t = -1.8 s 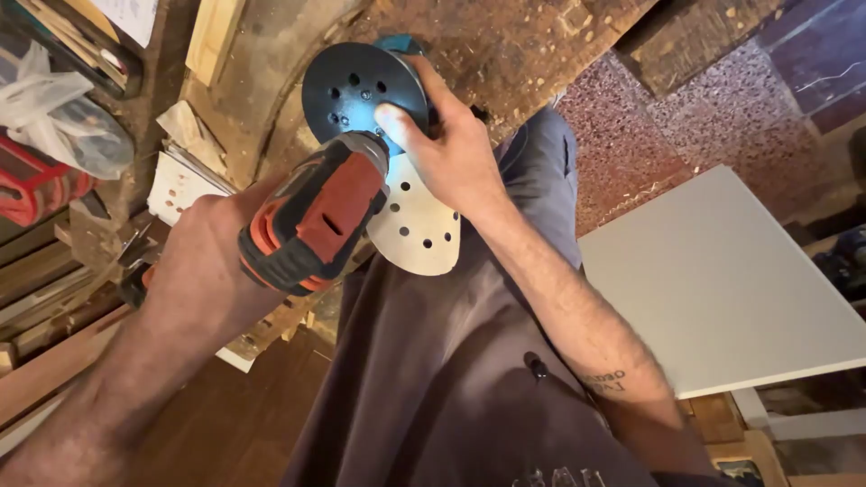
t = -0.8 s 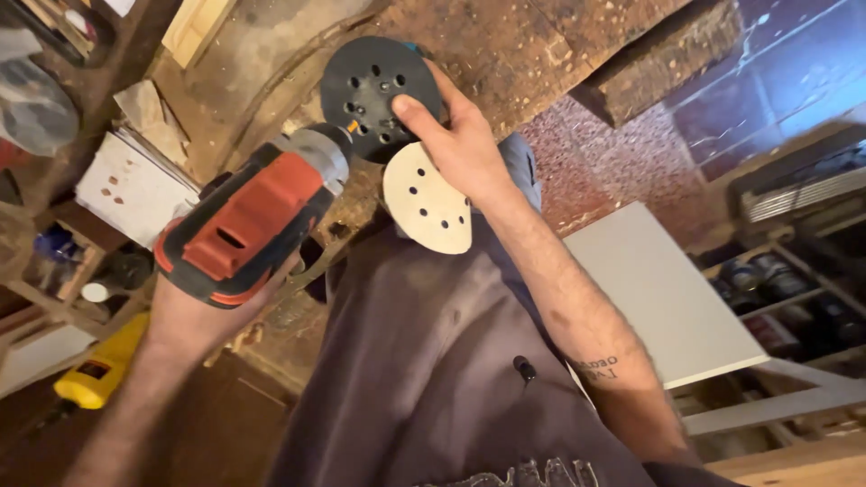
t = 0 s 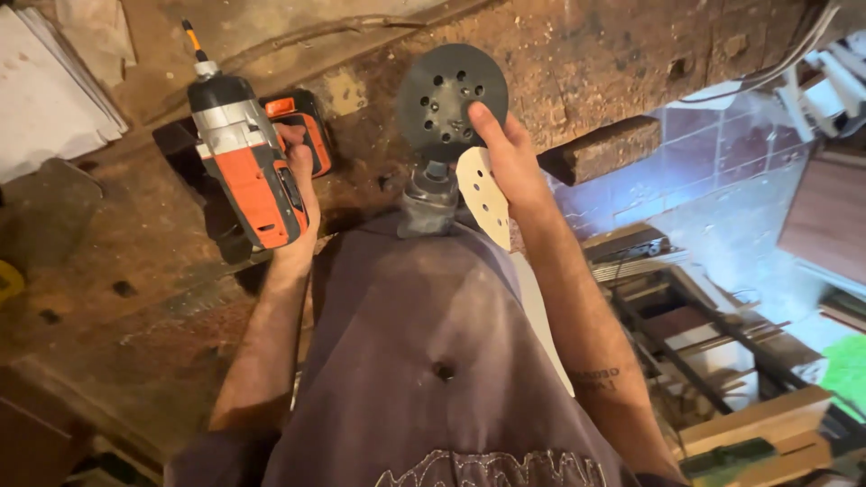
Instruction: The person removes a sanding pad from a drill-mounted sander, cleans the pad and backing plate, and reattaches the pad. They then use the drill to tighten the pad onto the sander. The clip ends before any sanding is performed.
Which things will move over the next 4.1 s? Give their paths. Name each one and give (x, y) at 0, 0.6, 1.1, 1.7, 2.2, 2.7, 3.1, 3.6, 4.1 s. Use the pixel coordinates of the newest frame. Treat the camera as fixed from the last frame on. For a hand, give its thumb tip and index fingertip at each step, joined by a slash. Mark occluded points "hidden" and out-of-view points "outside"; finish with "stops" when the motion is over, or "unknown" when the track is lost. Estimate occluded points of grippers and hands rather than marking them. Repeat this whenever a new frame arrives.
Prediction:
perforated sandpaper disc: (483, 196) (485, 188) (495, 194) (516, 169) (495, 161) (500, 163) (516, 151) (525, 155) (538, 156)
left hand: (310, 151)/(293, 124) (276, 189)/(230, 138) (408, 135)/(363, 87) (415, 116)/(394, 83) (410, 117)/(394, 106) (410, 119)/(397, 111) (441, 116)/(435, 109) (460, 125)/(444, 122) (419, 121)/(414, 132)
right hand: (467, 108)/(460, 121) (458, 100)/(452, 94) (478, 110)/(467, 100) (538, 86)/(545, 69) (463, 85)/(464, 76) (466, 72)/(483, 84) (471, 87)/(477, 87) (469, 86)/(490, 79) (476, 86)/(465, 72)

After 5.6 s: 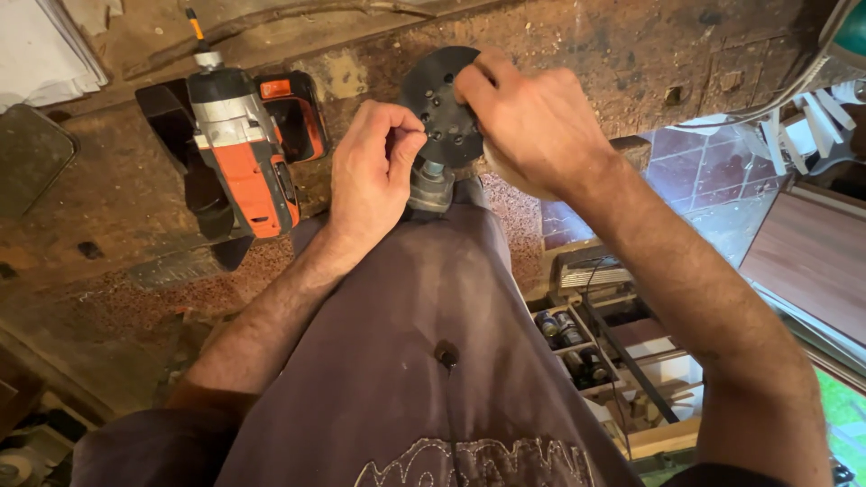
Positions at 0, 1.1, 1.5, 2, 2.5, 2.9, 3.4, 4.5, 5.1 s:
round black and teal backing pad: (444, 106) (447, 105) (446, 106) (450, 102) (450, 102) (450, 102) (450, 102) (462, 103) (451, 103)
perforated sandpaper disc: (509, 170) (494, 164) (493, 165) (571, 174) (593, 169) (598, 168) (518, 208) (517, 209) (503, 201)
left hand: (418, 129)/(413, 132) (421, 128)/(416, 132) (422, 129)/(417, 134) (543, 164)/(551, 165) (572, 112)/(568, 115) (574, 146)/(587, 128) (449, 109)/(445, 93) (451, 97)/(448, 104) (268, 193)/(242, 163)
right hand: (488, 105)/(474, 93) (470, 97)/(488, 90) (470, 93)/(482, 89) (590, 114)/(592, 111) (603, 106)/(600, 100) (609, 103)/(610, 96) (511, 139)/(521, 118) (504, 142)/(507, 116) (493, 123)/(521, 67)

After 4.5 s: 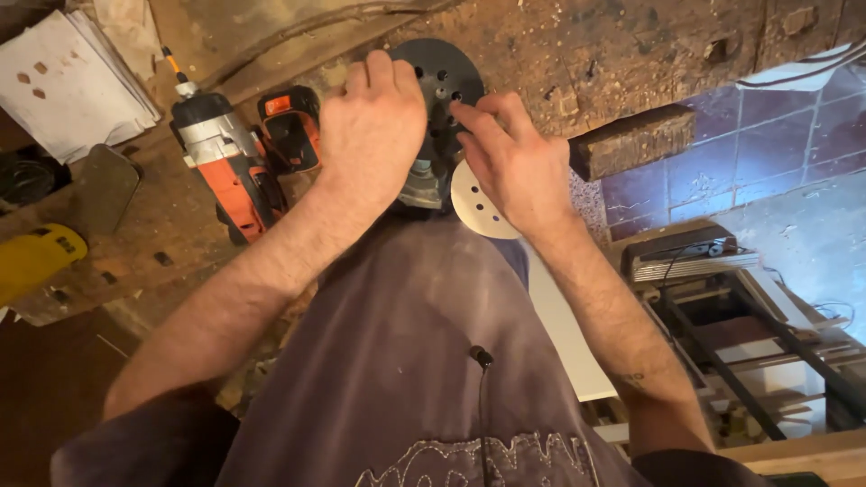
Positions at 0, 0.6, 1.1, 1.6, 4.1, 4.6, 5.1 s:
orange and black cordless driver: (227, 162) (227, 162) (236, 160) (342, 170) (250, 149) (187, 163) (210, 191)
round black and teal backing pad: (441, 95) (431, 96) (434, 101) (429, 100) (423, 100) (401, 100) (389, 112)
perforated sandpaper disc: (484, 200) (466, 193) (461, 200) (478, 196) (479, 199) (438, 215) (426, 196)
left hand: (397, 91)/(392, 99) (252, 202)/(223, 176) (285, 172)/(274, 157) (336, 190)/(327, 183) (305, 157)/(286, 150) (238, 156)/(204, 146) (236, 169)/(246, 177)
right hand: (464, 131)/(460, 103) (447, 112)/(467, 49) (449, 115)/(455, 57) (475, 117)/(476, 51) (475, 116)/(492, 56) (378, 118)/(393, 102) (378, 126)/(350, 111)

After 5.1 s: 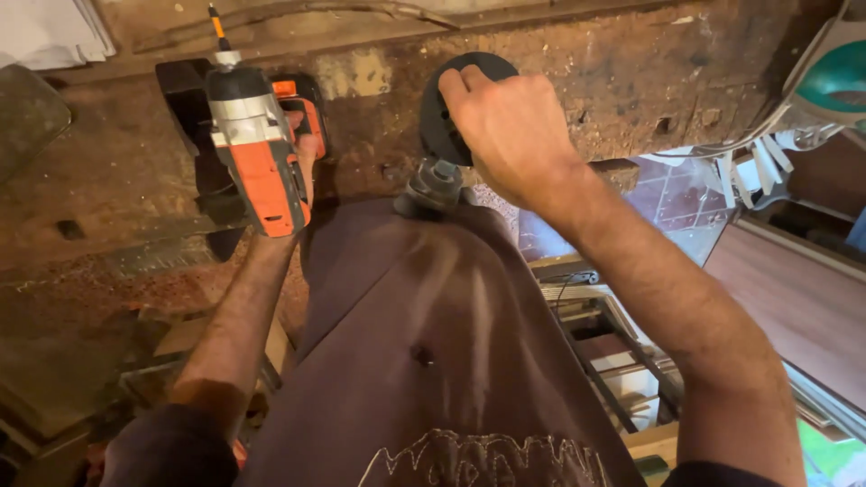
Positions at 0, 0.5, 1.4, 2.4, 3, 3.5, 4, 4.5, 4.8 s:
orange and black cordless driver: (260, 149) (260, 143) (283, 133) stops
round black and teal backing pad: (449, 108) (456, 106) (503, 107) (554, 163) (577, 185) (577, 185) (576, 187) (586, 184) (584, 184)
perforated sandpaper disc: (516, 192) (517, 170) (596, 175) (580, 252) (594, 268) (592, 266) stops
left hand: (295, 131)/(298, 141) (309, 192)/(272, 176) (466, 110)/(450, 88) (513, 164)/(509, 146) (464, 107)/(491, 79) (463, 103)/(485, 78) (456, 107)/(485, 73) (463, 108)/(487, 88) (460, 93)/(484, 74)
right hand: (486, 120)/(466, 99) (472, 92)/(480, 89) (617, 116)/(609, 113) (559, 172)/(555, 166) (602, 205)/(587, 191) (601, 206)/(586, 188) (601, 206)/(585, 190) (606, 204)/(593, 195) (606, 205)/(593, 193)

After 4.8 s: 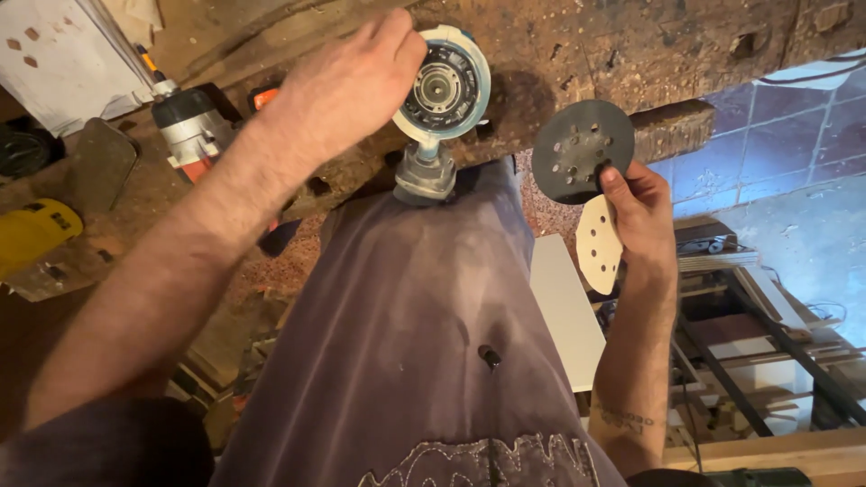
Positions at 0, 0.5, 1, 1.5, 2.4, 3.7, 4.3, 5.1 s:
round black and teal backing pad: (583, 152) (587, 153) (569, 152) (554, 158) (555, 151) (674, 222) (741, 357) (787, 378)
perforated sandpaper disc: (598, 243) (600, 246) (588, 251) (569, 265) (569, 255) (595, 295) hidden hidden
left hand: (382, 77)/(401, 49) (355, 112)/(358, 112) (350, 132)/(345, 132) (359, 125)/(350, 102) (381, 105)/(374, 89) (379, 124)/(357, 99) (386, 126)/(371, 97) (653, 349)/(695, 280)
right hand: (610, 176)/(599, 161) (613, 175)/(601, 171) (595, 168)/(592, 180) (581, 184)/(574, 167) (573, 177)/(565, 182) (636, 224)/(609, 223) (630, 354)/(634, 352) (671, 376)/(664, 418)

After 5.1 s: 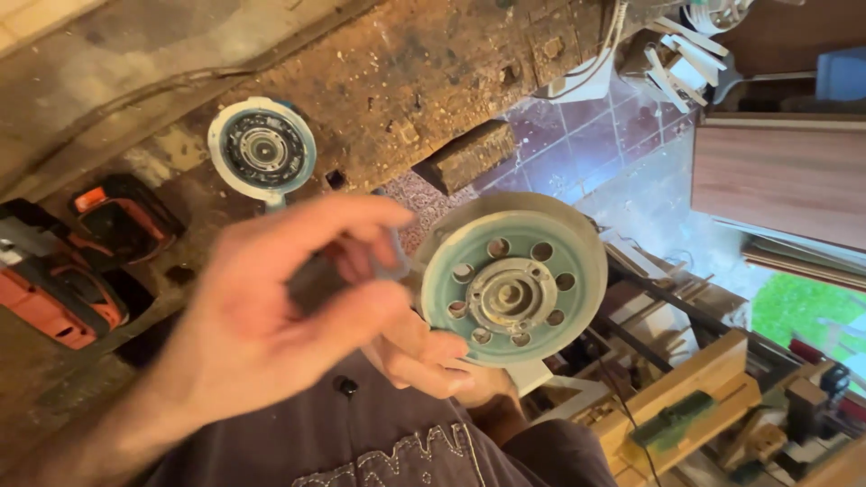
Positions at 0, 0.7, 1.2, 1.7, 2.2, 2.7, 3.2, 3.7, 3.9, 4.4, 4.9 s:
round black and teal backing pad: (511, 281) (492, 257) (471, 266) (377, 231) (321, 237) (309, 221) (293, 227) (303, 237) (303, 245) (284, 266) (426, 184)
perforated sandpaper disc: hidden hidden (552, 364) (454, 361) (380, 382) (379, 366) (366, 370) (379, 371) (379, 374) (366, 381) (457, 304)
left hand: (393, 288)/(407, 227) (434, 267)/(407, 266) (413, 283)/(373, 282) (319, 236)/(295, 222) (291, 243)/(239, 206) (296, 312)/(276, 232) (259, 292)/(244, 238) (217, 272)/(196, 204) (223, 270)/(204, 229) (202, 240)/(175, 281) (64, 182)/(103, 230)

